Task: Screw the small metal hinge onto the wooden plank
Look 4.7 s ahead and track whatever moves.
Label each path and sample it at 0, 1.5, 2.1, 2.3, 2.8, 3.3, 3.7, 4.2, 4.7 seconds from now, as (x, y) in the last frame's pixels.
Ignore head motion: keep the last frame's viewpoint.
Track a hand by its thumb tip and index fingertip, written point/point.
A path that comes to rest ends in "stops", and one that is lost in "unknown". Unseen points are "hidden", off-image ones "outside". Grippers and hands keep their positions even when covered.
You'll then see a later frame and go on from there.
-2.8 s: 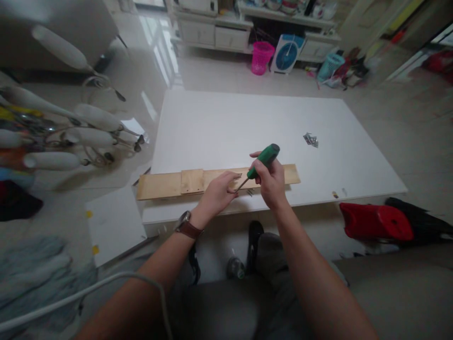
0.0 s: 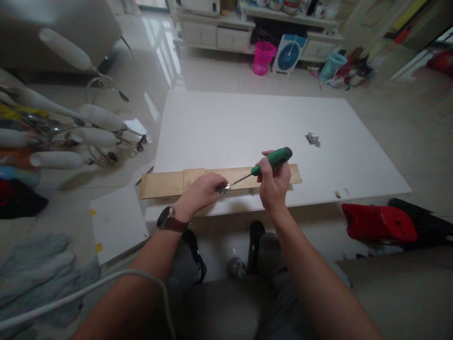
green-handled screwdriver: (263, 167) (268, 165) (270, 165) (271, 165) (273, 165) (276, 163) (276, 162) (269, 164) (270, 164)
small metal hinge: (223, 189) (228, 202) (230, 203) (231, 203) (232, 201) (234, 205) (227, 191) (223, 182) (221, 182)
left hand: (216, 191)/(227, 190) (225, 202)/(224, 203) (225, 205)/(225, 205) (227, 204)/(225, 205) (230, 200)/(226, 204) (228, 204)/(228, 207) (223, 191)/(225, 192) (220, 177)/(221, 181) (223, 183)/(223, 179)
right hand: (262, 157)/(262, 156) (268, 155)/(266, 155) (271, 155)/(269, 154) (272, 154)/(269, 154) (274, 153)/(271, 154) (278, 151)/(275, 153) (281, 149)/(278, 152) (274, 151)/(271, 154) (275, 150)/(272, 154)

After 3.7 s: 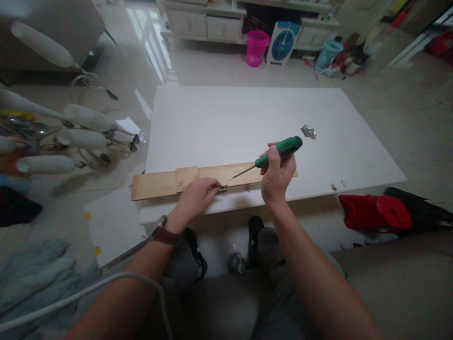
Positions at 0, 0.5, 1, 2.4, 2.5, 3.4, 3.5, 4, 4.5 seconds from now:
green-handled screwdriver: (268, 158) (262, 160) (262, 159) (266, 156) (263, 157) (243, 165) (242, 165) (234, 165) (229, 166)
small metal hinge: (222, 189) (217, 180) (216, 179) (218, 183) (218, 184) (217, 190) stops
left hand: (217, 189)/(220, 190) (214, 175)/(215, 178) (217, 181)/(217, 177) (216, 186)/(219, 188) (216, 187)/(219, 189) (214, 193)/(219, 195) stops
right hand: (272, 143)/(270, 147) (265, 146)/(263, 149) (266, 145)/(265, 149) (274, 144)/(274, 146) (271, 144)/(271, 146) (238, 159)/(241, 155) (235, 160)/(239, 157) (225, 163)/(230, 154) (218, 168)/(229, 158)

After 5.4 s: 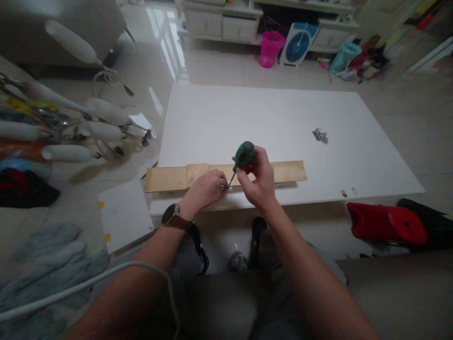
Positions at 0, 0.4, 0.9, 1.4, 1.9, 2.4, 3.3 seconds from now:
right hand: (235, 168)/(240, 152) (228, 167)/(237, 158) stops

